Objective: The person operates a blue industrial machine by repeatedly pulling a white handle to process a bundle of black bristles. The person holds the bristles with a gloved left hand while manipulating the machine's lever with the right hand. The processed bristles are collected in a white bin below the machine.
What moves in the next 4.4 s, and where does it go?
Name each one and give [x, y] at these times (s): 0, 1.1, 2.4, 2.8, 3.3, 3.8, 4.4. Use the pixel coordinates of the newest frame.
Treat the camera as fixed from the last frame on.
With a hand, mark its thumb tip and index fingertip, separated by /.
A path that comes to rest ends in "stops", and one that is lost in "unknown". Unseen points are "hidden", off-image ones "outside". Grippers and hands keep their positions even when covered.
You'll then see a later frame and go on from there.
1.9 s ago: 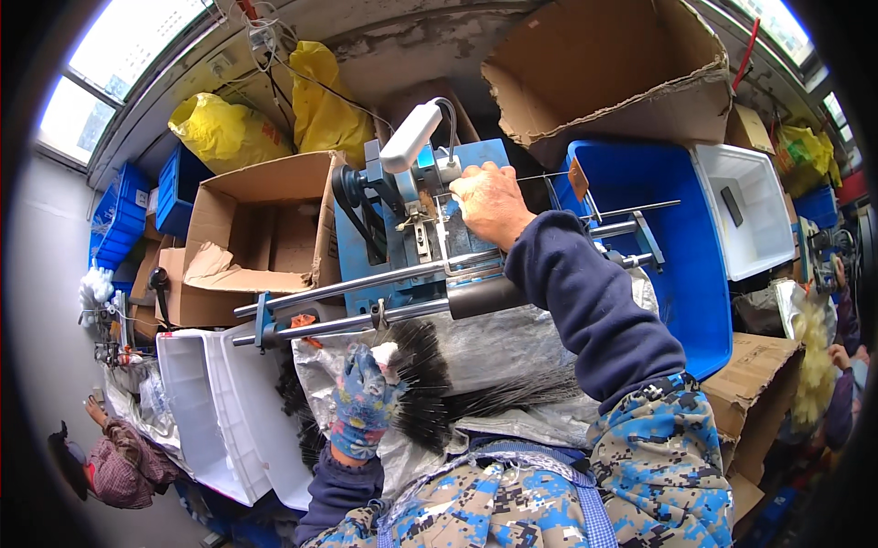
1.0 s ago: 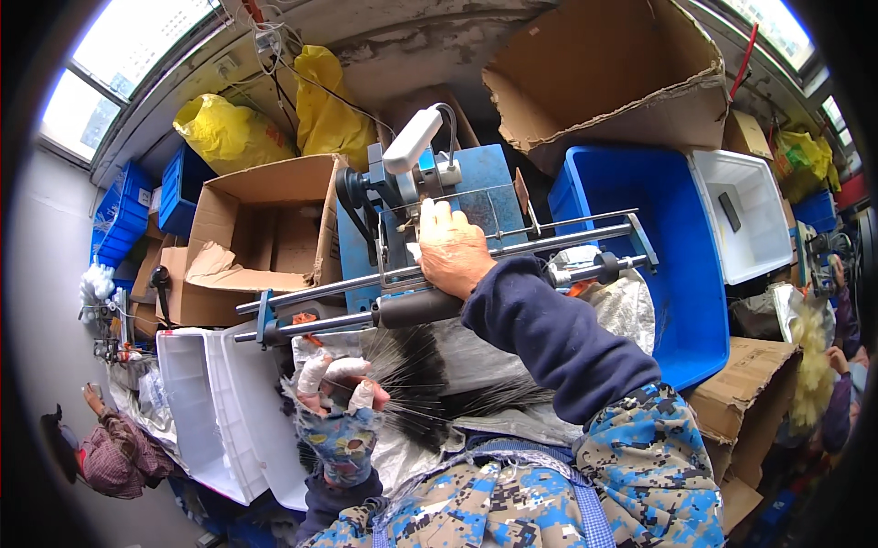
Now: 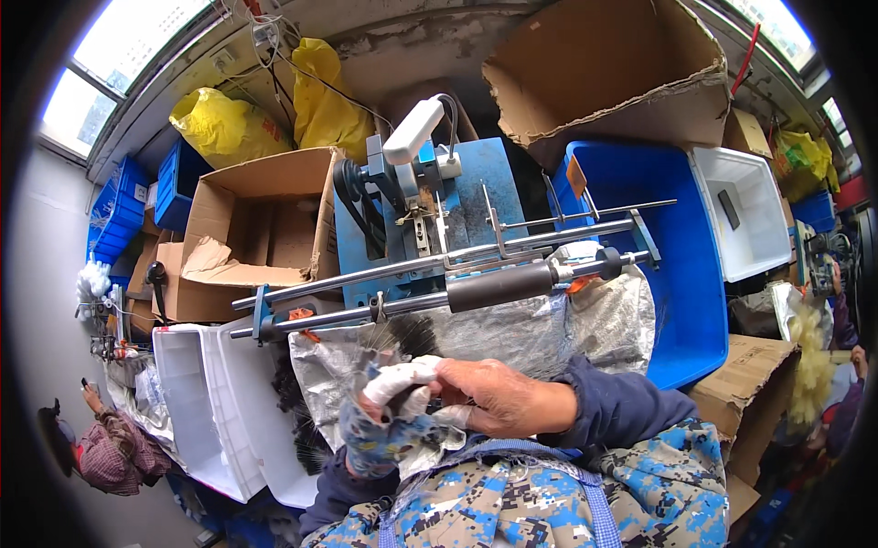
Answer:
sliding metal carriage with gray roller grip: [499, 286] [499, 286] [435, 299] [490, 288] stops
thin wire brush: [436, 393] [536, 181] [483, 182] [471, 185] hidden hidden hidden
thin wire brush: hidden hidden hidden [415, 398] [420, 385] [539, 178] [538, 178]
left hand: [415, 394]/[397, 367] [356, 372]/[331, 346] [386, 376]/[364, 345] [367, 365]/[329, 337] [389, 378]/[352, 353] [407, 370]/[402, 330] [385, 374]/[377, 334]
right hand: [450, 408]/[433, 373] [465, 199]/[460, 195] [428, 240]/[445, 195] [516, 186]/[513, 170] [428, 408]/[413, 362] [471, 194]/[469, 191] [467, 198]/[465, 194]

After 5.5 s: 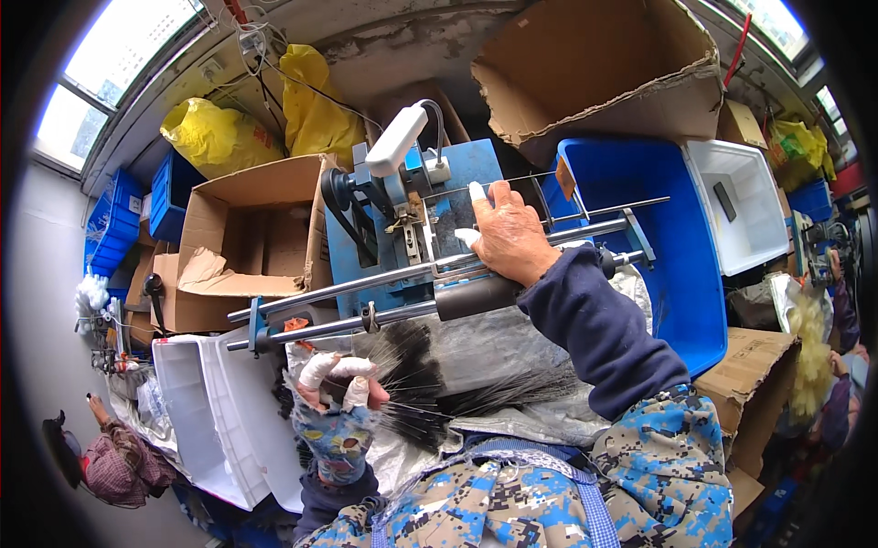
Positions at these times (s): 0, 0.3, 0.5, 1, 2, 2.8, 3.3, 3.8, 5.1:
sliding metal carriage with gray roller grip: [479, 297] [431, 307] [424, 308] [481, 295] [481, 295] [482, 295] [433, 309] [478, 299] [478, 299]
thin wire brush: [457, 190] [475, 187] [472, 187] [467, 184] hidden hidden hidden hidden hidden
thin wire brush: [414, 410] [412, 412] [418, 414] [413, 413] [532, 182] [457, 190] [475, 186] [459, 188] hidden
thin wire brush: hidden hidden hidden hidden hidden [381, 410] [407, 421] [397, 428] [529, 181]
left hand: [360, 381]/[327, 349] [361, 384]/[327, 354] [365, 385]/[331, 355] [342, 384]/[309, 355] [376, 329]/[359, 311] [323, 404]/[246, 378] [358, 401]/[306, 361] [334, 393]/[304, 360] [394, 357]/[389, 325]
right hand: [463, 236]/[479, 190] [418, 245]/[436, 196] [419, 247]/[434, 206] [515, 199]/[513, 196] [459, 201]/[460, 197] [469, 223]/[479, 188] [420, 243]/[438, 198] [488, 192]/[494, 173] [458, 202]/[455, 197]

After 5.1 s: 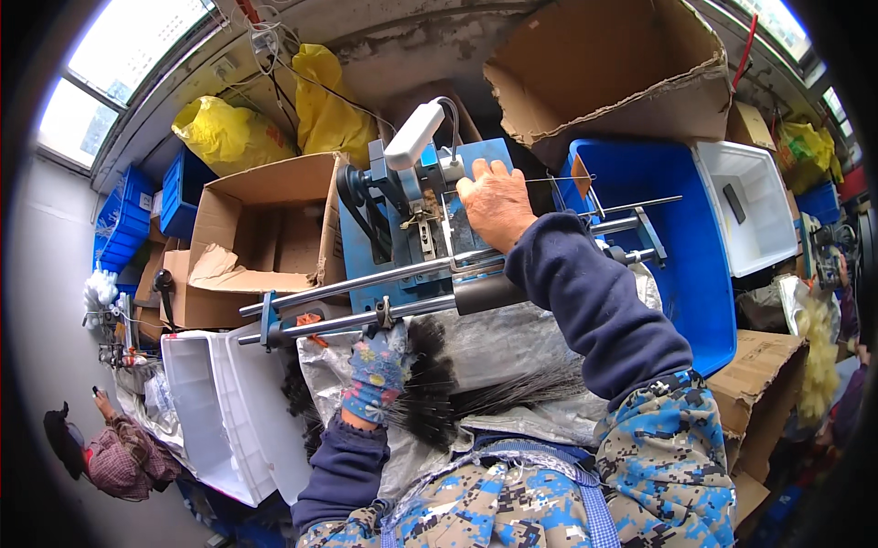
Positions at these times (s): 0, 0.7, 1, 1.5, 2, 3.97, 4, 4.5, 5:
sliding metal carriage with gray roller grip: [488, 293] [497, 291] [493, 293] [450, 302] [493, 292] [493, 292] [493, 292] [486, 294] [473, 298]
thin wire brush: [545, 179] [466, 188] [469, 187] [491, 182] [478, 191] hidden hidden hidden hidden
thin wire brush: hidden hidden hidden [403, 412] [394, 412] [543, 174] [543, 174] [533, 176] [513, 180]
left hand: [407, 354]/[403, 321] [344, 380]/[320, 354] [368, 388]/[345, 360] [342, 403]/[302, 370] [311, 394]/[281, 360] [357, 394]/[343, 373] [348, 396]/[336, 376] [357, 413]/[358, 403] [352, 416]/[355, 409]
right hand: [474, 199]/[471, 194] [486, 216]/[493, 181] [477, 233]/[491, 193] [440, 243]/[455, 197] [532, 202]/[528, 200] [470, 197]/[469, 194] [471, 197]/[472, 192] [468, 234]/[485, 190] [464, 241]/[475, 200]

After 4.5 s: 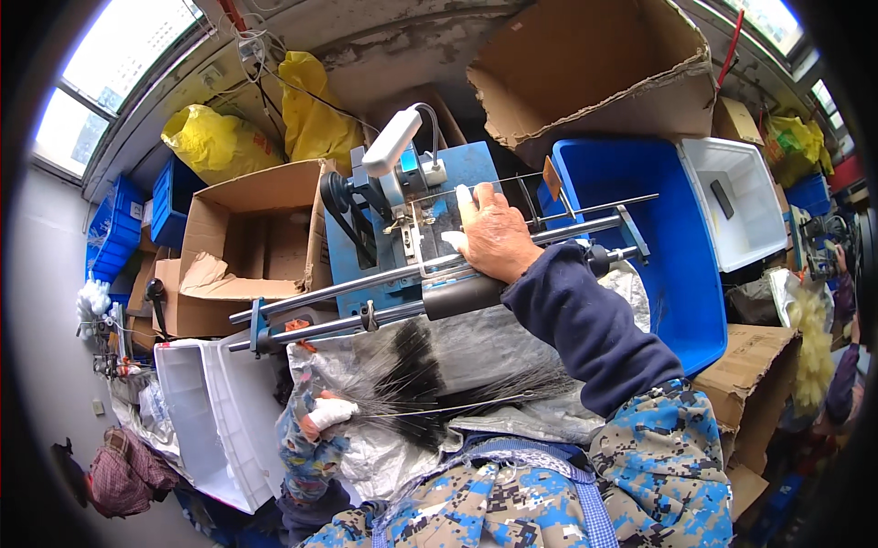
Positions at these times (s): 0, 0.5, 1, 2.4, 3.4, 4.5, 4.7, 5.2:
sliding metal carriage with gray roller grip: [466, 296] [453, 301] [471, 293] [471, 293] [433, 304] [470, 290] stops
thin wire brush: [513, 178] [494, 183] [484, 207] hidden hidden hidden hidden hidden
thin wire brush: [428, 411] [431, 416] [405, 386] [518, 181] [479, 185] hidden hidden hidden
thin wire brush: hidden hidden hidden hidden [386, 411] [409, 385] [411, 351] [524, 180]
left hand: [345, 417]/[345, 406] [340, 419]/[342, 412] [312, 417]/[307, 409] [309, 395]/[276, 364] [330, 386]/[310, 362] [356, 375]/[348, 361] [391, 379]/[380, 357] [403, 371]/[404, 331]
right hand: [450, 238]/[465, 193] [446, 245]/[457, 204] [533, 225]/[524, 221] [444, 204]/[442, 201] [421, 243]/[439, 197] [455, 392]/[434, 337] [450, 353]/[421, 327] [457, 202]/[453, 196]

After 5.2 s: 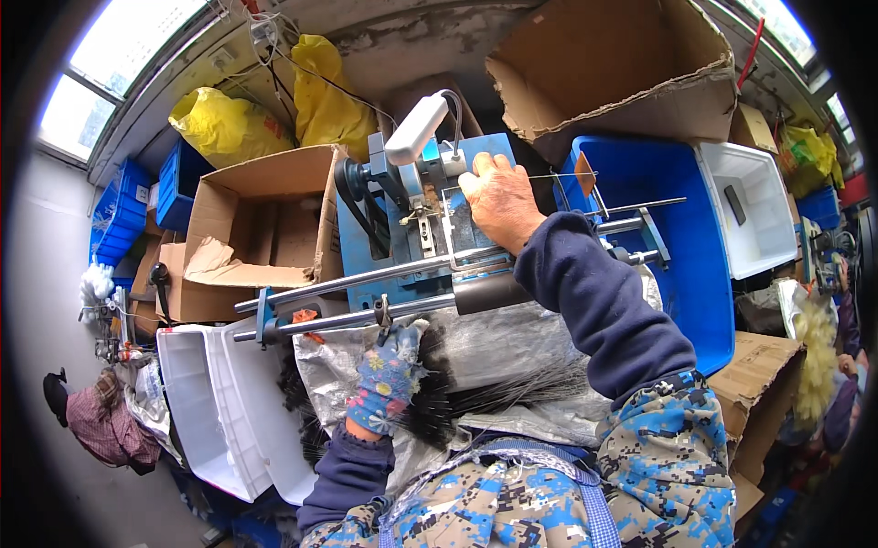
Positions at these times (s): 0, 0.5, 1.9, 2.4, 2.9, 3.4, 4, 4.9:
sliding metal carriage with gray roller grip: [491, 293] [491, 293] [491, 293] [491, 293] [491, 293] [491, 293] [491, 293] [447, 302]
thin wire brush: [547, 175] [546, 172] [482, 183] hidden hidden hidden hidden hidden
thin wire brush: hidden hidden [397, 405] [419, 388] [553, 176] [548, 178] [543, 174] [493, 181]
left hand: [415, 365]/[417, 325] [418, 384]/[406, 337] [326, 384]/[314, 362] [350, 397]/[339, 379] [399, 342]/[387, 304] [399, 376]/[386, 343] [374, 379]/[338, 343] [380, 376]/[346, 346]
right hand: [478, 194]/[474, 188] [471, 193]/[467, 190] [520, 189]/[518, 168] [474, 397]/[453, 336] [475, 193]/[470, 190] [473, 197]/[468, 192] [464, 194]/[461, 191] [435, 238]/[453, 192]

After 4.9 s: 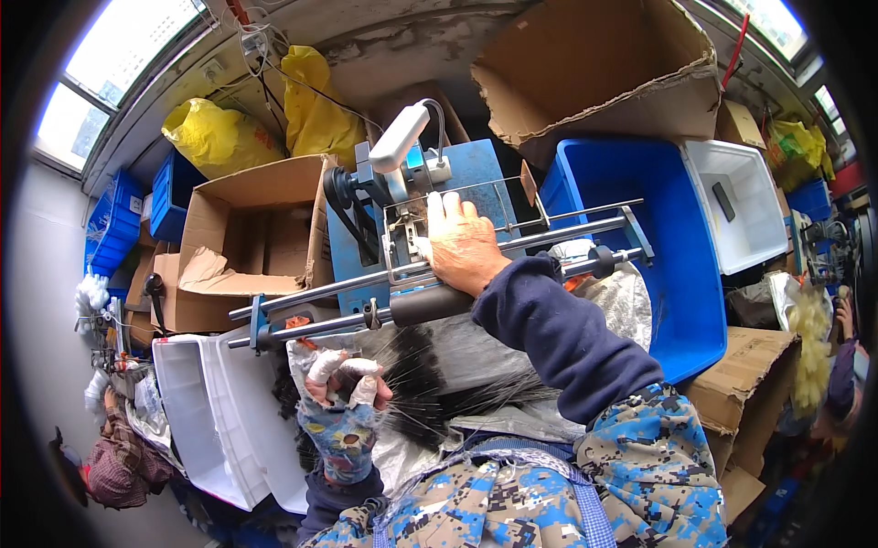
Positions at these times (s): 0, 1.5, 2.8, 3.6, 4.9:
sliding metal carriage with gray roller grip: [432, 304] [475, 294] [468, 296] [481, 293] [481, 293]
thin wire brush: [414, 414] [542, 191] [514, 179] [462, 188] hidden
thin wire brush: hidden hidden [416, 416] [419, 410] [528, 181]
left hand: [370, 378]/[336, 349] [430, 374]/[424, 338] [360, 385]/[321, 351] [353, 372]/[322, 337] [389, 381]/[366, 342]
right hand: [421, 244]/[437, 198] [464, 209]/[459, 204] [453, 236]/[467, 195] [513, 189]/[509, 183] [458, 205]/[456, 198]

